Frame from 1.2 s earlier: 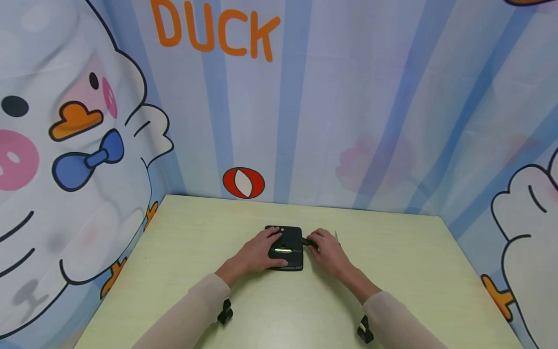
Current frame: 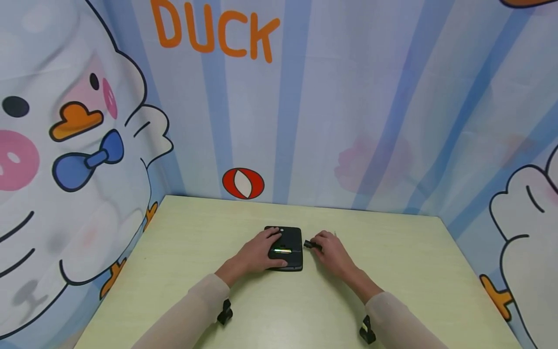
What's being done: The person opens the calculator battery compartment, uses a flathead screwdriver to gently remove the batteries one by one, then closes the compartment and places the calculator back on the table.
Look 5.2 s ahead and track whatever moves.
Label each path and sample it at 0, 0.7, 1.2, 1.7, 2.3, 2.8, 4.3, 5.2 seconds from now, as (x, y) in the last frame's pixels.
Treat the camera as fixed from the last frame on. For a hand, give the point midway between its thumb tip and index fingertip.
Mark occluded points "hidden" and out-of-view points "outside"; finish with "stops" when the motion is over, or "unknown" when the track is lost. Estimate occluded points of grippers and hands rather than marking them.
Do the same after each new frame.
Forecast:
right hand: (308, 241) (308, 242) (308, 243) (308, 243) (309, 243) (310, 240) (324, 241) (329, 244)

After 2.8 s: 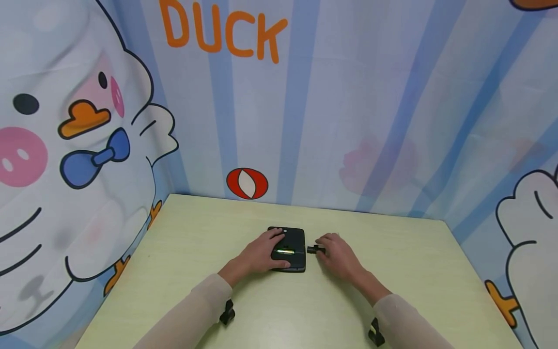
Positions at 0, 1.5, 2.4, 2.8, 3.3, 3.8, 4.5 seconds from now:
right hand: (313, 242) (327, 243) (332, 245) (333, 247) (336, 248) stops

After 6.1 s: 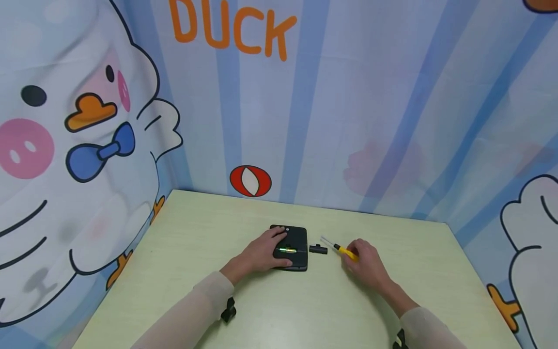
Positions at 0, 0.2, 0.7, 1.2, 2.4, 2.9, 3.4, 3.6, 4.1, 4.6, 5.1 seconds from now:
yellow-handled screwdriver: (341, 249) (340, 248) (339, 245) (337, 242) (333, 243) (331, 242) (330, 242) (330, 242) (327, 243) (324, 244) (322, 245)
right hand: (340, 248) (339, 246) (339, 242) (336, 240) (332, 239) (330, 238) (329, 239) (327, 239) (325, 238) (322, 239) (321, 240)

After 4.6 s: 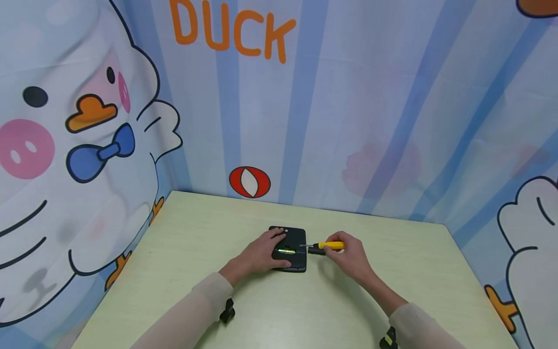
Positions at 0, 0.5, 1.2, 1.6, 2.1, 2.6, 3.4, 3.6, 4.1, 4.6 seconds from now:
yellow-handled screwdriver: (323, 245) (321, 246) (318, 247) (313, 245) (306, 243) (301, 239) (309, 239) (312, 238) (316, 238) (310, 237)
right hand: (321, 240) (319, 241) (314, 243) (308, 241) (301, 240) (296, 238) (304, 235) (307, 234) (310, 233) (304, 233)

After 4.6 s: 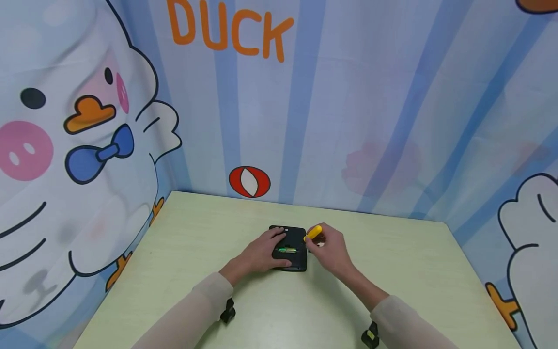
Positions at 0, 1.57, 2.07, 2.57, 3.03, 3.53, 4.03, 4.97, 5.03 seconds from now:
yellow-handled screwdriver: (310, 237) (319, 239) (320, 238) (320, 240) (320, 243) stops
right hand: (304, 233) (316, 231) (316, 230) (317, 231) (318, 234) (319, 237) (318, 239) stops

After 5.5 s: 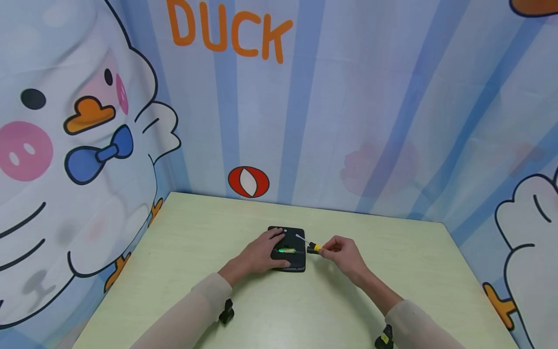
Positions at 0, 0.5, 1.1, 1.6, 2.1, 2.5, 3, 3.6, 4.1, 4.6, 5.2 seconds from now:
yellow-handled screwdriver: (317, 247) (317, 250) (320, 250) (324, 248) (329, 247) (333, 246) (337, 246) (340, 250) stops
right hand: (317, 245) (318, 248) (320, 248) (324, 246) (329, 245) (332, 244) (336, 244) (339, 247) stops

